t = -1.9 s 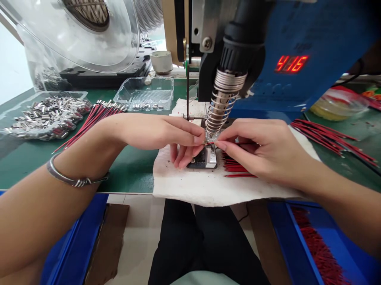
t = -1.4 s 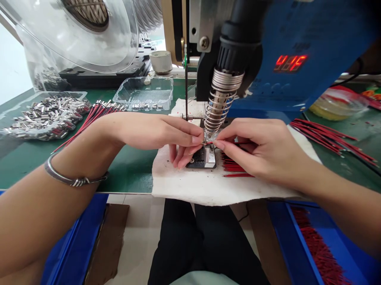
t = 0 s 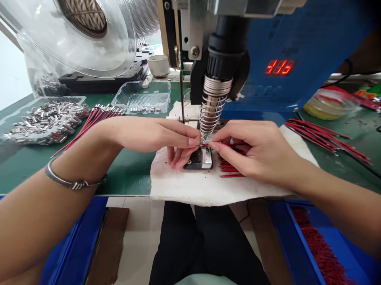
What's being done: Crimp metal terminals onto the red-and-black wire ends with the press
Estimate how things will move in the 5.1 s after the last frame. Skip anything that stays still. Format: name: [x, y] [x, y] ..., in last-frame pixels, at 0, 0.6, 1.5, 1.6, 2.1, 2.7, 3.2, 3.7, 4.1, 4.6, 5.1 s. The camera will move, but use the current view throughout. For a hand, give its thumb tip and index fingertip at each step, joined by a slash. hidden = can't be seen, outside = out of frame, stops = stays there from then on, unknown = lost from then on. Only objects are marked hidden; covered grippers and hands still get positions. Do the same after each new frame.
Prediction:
left hand: [199, 149]/[181, 162] [199, 148]/[182, 166] [195, 150]/[185, 165] [195, 151]/[181, 165] [197, 149]/[178, 161] [201, 152]/[176, 161] [207, 161]/[183, 163] [204, 152]/[188, 170] [214, 155]/[186, 170] [219, 160]/[180, 166] [196, 128]/[166, 129]
right hand: [212, 142]/[211, 151] [212, 143]/[211, 152] [211, 143]/[209, 152] [212, 143]/[210, 152] [212, 142]/[210, 151] [212, 143]/[211, 151] [213, 143]/[209, 151] [212, 145]/[211, 155] [212, 147]/[215, 157] [217, 142]/[209, 151] [220, 142]/[211, 153]

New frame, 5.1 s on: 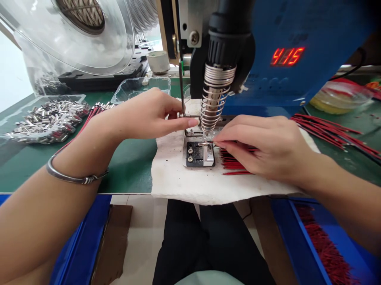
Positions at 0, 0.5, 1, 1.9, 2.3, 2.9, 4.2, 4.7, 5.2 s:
left hand: [197, 125]/[166, 126] [203, 143]/[169, 128] [201, 140]/[169, 129] [206, 138]/[170, 128] [201, 142]/[171, 128] [193, 132]/[169, 130] [193, 132]/[168, 127] stops

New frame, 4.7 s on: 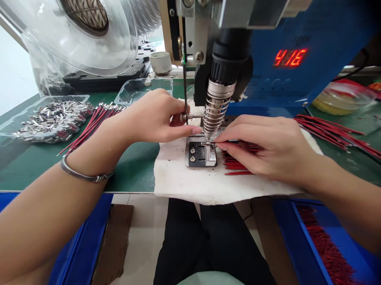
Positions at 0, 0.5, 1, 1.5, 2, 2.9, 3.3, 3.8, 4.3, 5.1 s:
red-and-black wire: [236, 142] [236, 143] [236, 143] [237, 145] [237, 146] [240, 140] [262, 168] [242, 182] [148, 194] [99, 125]
small metal terminal: [205, 143] [205, 143] [205, 144] [204, 145] [205, 145] [211, 138] [240, 153] [204, 172] [138, 130] hidden
left hand: [198, 130]/[173, 127] [197, 129]/[174, 126] [199, 129]/[172, 126] [201, 129]/[175, 127] [203, 131]/[176, 128] [187, 119]/[165, 122] [234, 180]/[237, 183] [261, 201]/[262, 213] [141, 175]/[130, 206] [111, 125]/[100, 141]
right hand: [219, 141]/[213, 150] [219, 141]/[213, 147] [220, 141]/[212, 149] [221, 142]/[209, 149] [220, 142]/[210, 146] [228, 135]/[225, 144] [235, 167]/[256, 185] [258, 188]/[267, 192] [227, 140]/[231, 149] [231, 147]/[228, 153]

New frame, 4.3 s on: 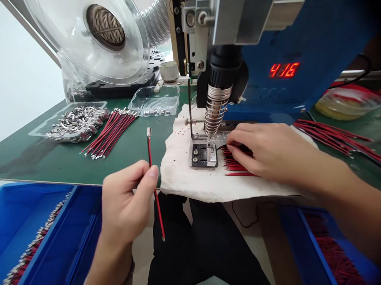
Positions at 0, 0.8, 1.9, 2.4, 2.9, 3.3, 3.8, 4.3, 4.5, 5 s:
red-and-black wire: [155, 188] [115, 128] hidden hidden hidden hidden hidden hidden hidden hidden
small metal terminal: hidden hidden hidden [179, 151] [188, 144] [195, 156] [182, 148] [186, 137] [187, 141] [193, 144]
left hand: [150, 171]/[140, 197] [125, 128]/[114, 141] [94, 101]/[89, 100] [171, 146]/[176, 155] [186, 142]/[189, 151] [198, 159]/[195, 161] [188, 154]/[168, 152] [186, 146]/[172, 144] [186, 149]/[173, 147] [194, 161]/[171, 155]
right hand: [228, 143]/[233, 152] [232, 150]/[229, 156] [224, 137]/[217, 143] [222, 139]/[212, 147] [216, 141]/[214, 149] [219, 142]/[211, 150] [220, 145]/[214, 152] [218, 145]/[215, 153] [218, 145]/[215, 153] [221, 143]/[215, 148]

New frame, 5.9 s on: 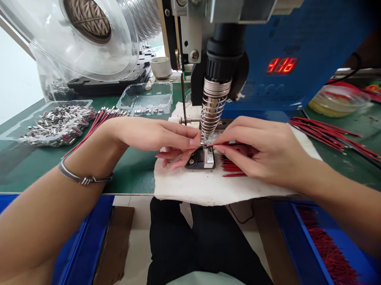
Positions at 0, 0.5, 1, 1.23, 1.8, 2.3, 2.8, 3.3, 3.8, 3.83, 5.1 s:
left hand: [201, 154]/[180, 156] [208, 153]/[180, 158] [207, 153]/[188, 163] [200, 153]/[186, 159] [196, 148]/[182, 158] [197, 151]/[188, 153] [198, 151]/[187, 152] [200, 152]/[189, 152] [205, 151]/[185, 157] [204, 152]/[185, 157] [210, 161]/[186, 165]

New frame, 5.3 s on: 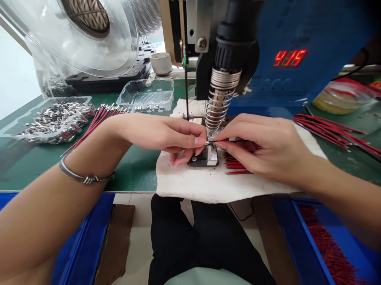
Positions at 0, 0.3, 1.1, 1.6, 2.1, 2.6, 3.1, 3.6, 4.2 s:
left hand: [215, 154]/[186, 161] [215, 155]/[188, 160] [212, 154]/[162, 152] [203, 151]/[181, 128] [209, 148]/[173, 128] [201, 140]/[171, 127] [201, 143]/[170, 127] [204, 142]/[172, 129] [191, 131]/[172, 126]

